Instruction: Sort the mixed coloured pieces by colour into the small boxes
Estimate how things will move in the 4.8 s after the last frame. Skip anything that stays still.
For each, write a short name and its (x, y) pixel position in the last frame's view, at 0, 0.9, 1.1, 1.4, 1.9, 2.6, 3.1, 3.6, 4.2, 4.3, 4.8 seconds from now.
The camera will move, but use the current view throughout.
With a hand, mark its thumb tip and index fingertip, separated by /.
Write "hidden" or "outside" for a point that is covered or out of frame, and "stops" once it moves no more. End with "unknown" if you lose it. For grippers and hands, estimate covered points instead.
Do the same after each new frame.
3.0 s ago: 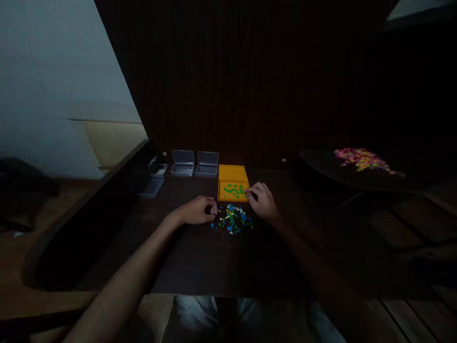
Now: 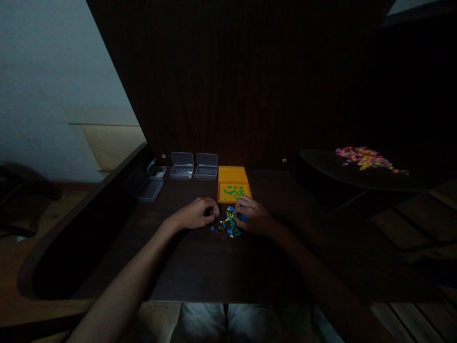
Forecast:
small green piece: hidden hidden hidden hidden hidden hidden (247, 189) (247, 187) (249, 197) stops
left hand: (213, 216)/(217, 218) (218, 227)/(225, 232) (218, 227)/(223, 231) (218, 227)/(220, 233) (219, 228)/(220, 233) (222, 231)/(222, 235) (223, 232)/(222, 237) (224, 235)/(221, 238) stops
right hand: (234, 217)/(234, 218) (237, 217)/(234, 219) (237, 218)/(233, 219) (239, 218)/(234, 218) (236, 219)/(234, 219) (232, 216)/(232, 220) (248, 188)/(246, 190) (249, 188)/(244, 186) (253, 197)/(248, 198) (252, 198)/(247, 201) (252, 201)/(245, 203)

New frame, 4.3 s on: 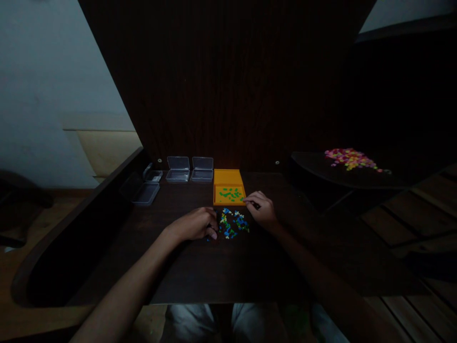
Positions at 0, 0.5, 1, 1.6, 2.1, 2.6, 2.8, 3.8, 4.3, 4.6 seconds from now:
left hand: (220, 237)/(216, 239) (220, 238)/(216, 239) (214, 234)/(214, 236) (212, 228)/(213, 235) (217, 200)/(217, 202) (221, 190)/(219, 191) (222, 186)/(217, 189) (214, 216)/(218, 216) (213, 222)/(221, 225) (213, 222)/(224, 222)
right hand: (247, 200)/(242, 202) (247, 202)/(240, 204) (247, 203)/(242, 206) (247, 203)/(241, 206) (247, 203)/(241, 206) (248, 203)/(242, 206) (248, 203)/(242, 206) (236, 218)/(228, 218) (232, 225)/(223, 221) (232, 224)/(227, 222)

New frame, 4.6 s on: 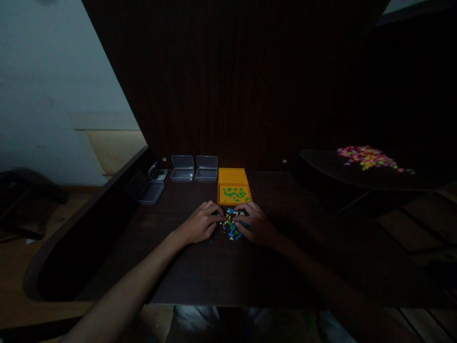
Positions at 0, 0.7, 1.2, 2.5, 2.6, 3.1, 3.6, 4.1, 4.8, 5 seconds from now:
left hand: (217, 222)/(228, 223) (219, 220)/(226, 222) (219, 220)/(224, 224) (217, 220)/(228, 216) (217, 219)/(229, 215) (216, 218)/(223, 220) (227, 222)/(233, 213) (228, 229)/(232, 210) (229, 233)/(231, 210) (228, 235)/(230, 211)
right hand: (236, 224)/(231, 222) (235, 229)/(230, 221) (234, 232)/(230, 226) (235, 226)/(231, 218) (235, 226)/(231, 218) (235, 226)/(231, 218) (236, 219)/(233, 210) stops

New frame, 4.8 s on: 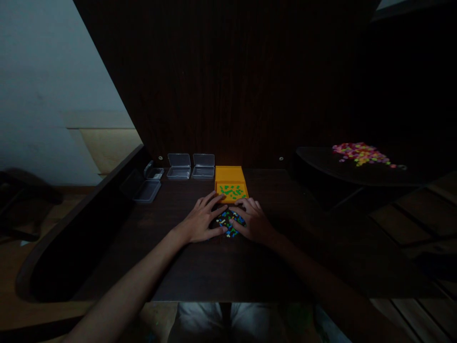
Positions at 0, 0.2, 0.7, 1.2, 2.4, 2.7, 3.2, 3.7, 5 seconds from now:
left hand: (226, 231)/(228, 207) (225, 232)/(228, 209) (222, 231)/(222, 214) (221, 233)/(225, 217) (221, 241)/(221, 232) (221, 241)/(219, 234) (220, 239)/(225, 227) (219, 239)/(219, 230) (220, 241)/(223, 233)
right hand: (231, 220)/(229, 209) (232, 220)/(231, 211) (232, 222)/(229, 214) (230, 225)/(226, 215) (230, 234)/(226, 225) (229, 231)/(227, 219) (230, 231)/(227, 221) (231, 242)/(226, 231) (229, 248)/(220, 235)

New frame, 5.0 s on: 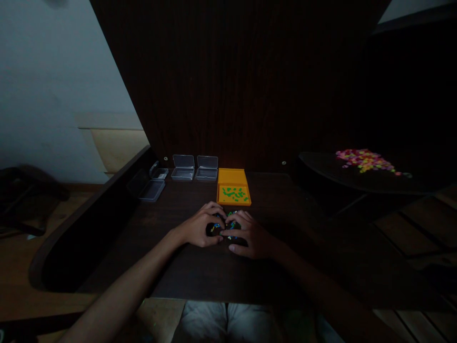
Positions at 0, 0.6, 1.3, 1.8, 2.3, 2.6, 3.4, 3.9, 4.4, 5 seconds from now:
left hand: (221, 242)/(225, 234) (220, 242)/(224, 234) (222, 235)/(226, 233) (221, 235)/(228, 226) (222, 236)/(225, 227) (224, 236)/(229, 224) (225, 244)/(236, 229) (226, 245)/(236, 230) (225, 241)/(232, 232) (224, 238)/(229, 230)
right hand: (229, 249)/(221, 236) (230, 248)/(224, 236) (231, 239)/(227, 227) (234, 238)/(227, 226) (235, 238)/(231, 226) (235, 237)/(231, 226) (238, 239)/(234, 231) (238, 240)/(235, 236) (237, 240)/(233, 235) (235, 240)/(232, 234)

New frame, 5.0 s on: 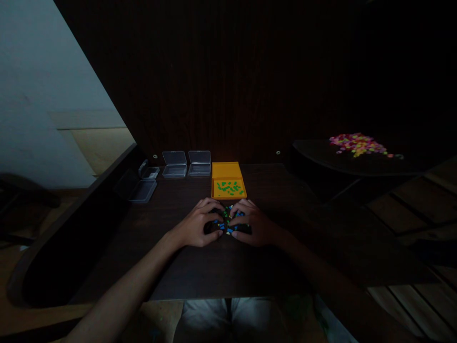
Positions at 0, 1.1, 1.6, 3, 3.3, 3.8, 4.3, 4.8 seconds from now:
left hand: (221, 234)/(225, 225) (218, 229)/(220, 223) (219, 235)/(223, 226) (222, 232)/(223, 227) (222, 232)/(222, 227) (221, 226)/(225, 217) (229, 239)/(239, 222) (230, 245)/(239, 229)
right hand: (232, 235)/(228, 230) (230, 231)/(226, 225) (239, 222)/(229, 222) (241, 217)/(229, 217) (240, 217)/(231, 218) (241, 218)/(233, 221) (249, 219)/(240, 219) (248, 221)/(240, 221)

